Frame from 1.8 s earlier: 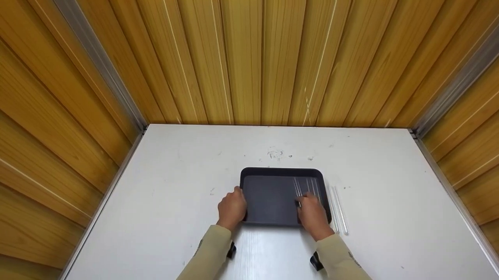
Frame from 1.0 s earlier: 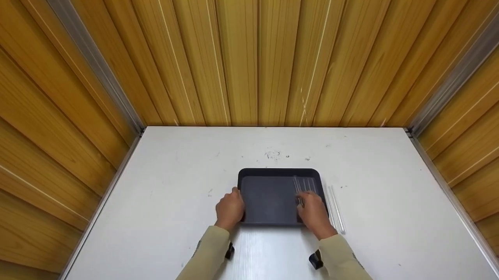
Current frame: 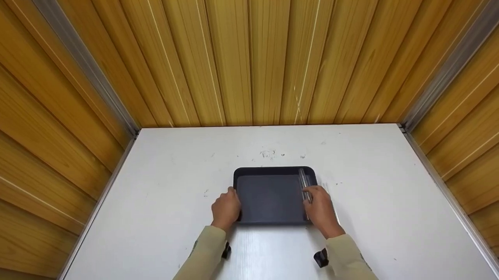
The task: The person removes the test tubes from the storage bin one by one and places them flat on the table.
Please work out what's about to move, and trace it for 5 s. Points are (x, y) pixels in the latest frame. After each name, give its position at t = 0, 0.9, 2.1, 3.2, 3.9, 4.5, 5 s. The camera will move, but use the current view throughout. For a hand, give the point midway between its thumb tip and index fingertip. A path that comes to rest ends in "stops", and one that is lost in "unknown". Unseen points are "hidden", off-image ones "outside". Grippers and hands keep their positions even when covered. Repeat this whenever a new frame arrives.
clear glass test tube: (306, 189) (317, 189) (333, 194) (337, 204) (337, 205) hidden hidden
right hand: (308, 197) (318, 195) (335, 201) (341, 208) (339, 204) (332, 197) (322, 194)

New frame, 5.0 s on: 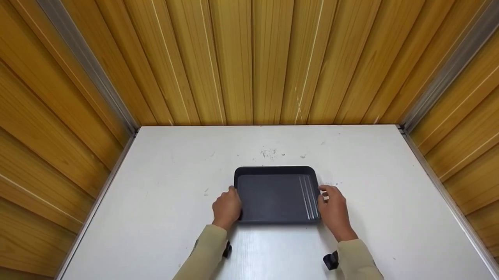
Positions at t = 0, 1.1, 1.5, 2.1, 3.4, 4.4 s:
clear glass test tube: (313, 196) (310, 193) (308, 194) (305, 193) (319, 189) (333, 191)
right hand: (323, 194) (308, 198) (308, 202) (306, 201) (320, 197) (334, 201)

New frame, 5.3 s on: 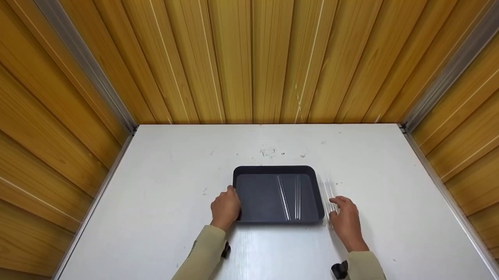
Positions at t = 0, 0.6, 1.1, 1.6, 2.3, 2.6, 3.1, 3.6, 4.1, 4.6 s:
right hand: (337, 209) (338, 209) (335, 201) (328, 198) (309, 195) (303, 197) (297, 199) (297, 200) (297, 197) (300, 196)

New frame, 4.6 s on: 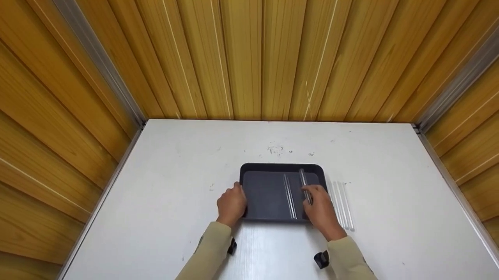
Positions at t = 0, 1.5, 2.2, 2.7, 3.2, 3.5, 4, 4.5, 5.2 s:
clear glass test tube: (306, 189) (324, 189) (339, 193) (349, 198) (354, 205) stops
right hand: (307, 196) (324, 196) (339, 200) (351, 203) (354, 207) (356, 207) (355, 207) (356, 204) (345, 198)

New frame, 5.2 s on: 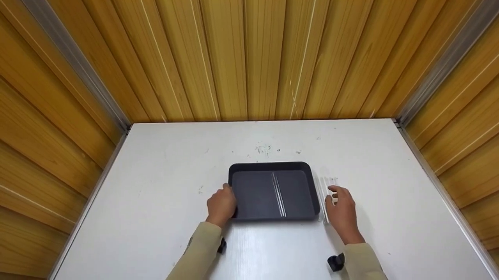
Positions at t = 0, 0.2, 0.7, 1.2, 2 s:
right hand: (332, 194) (325, 189) (299, 190) (283, 196) (280, 199)

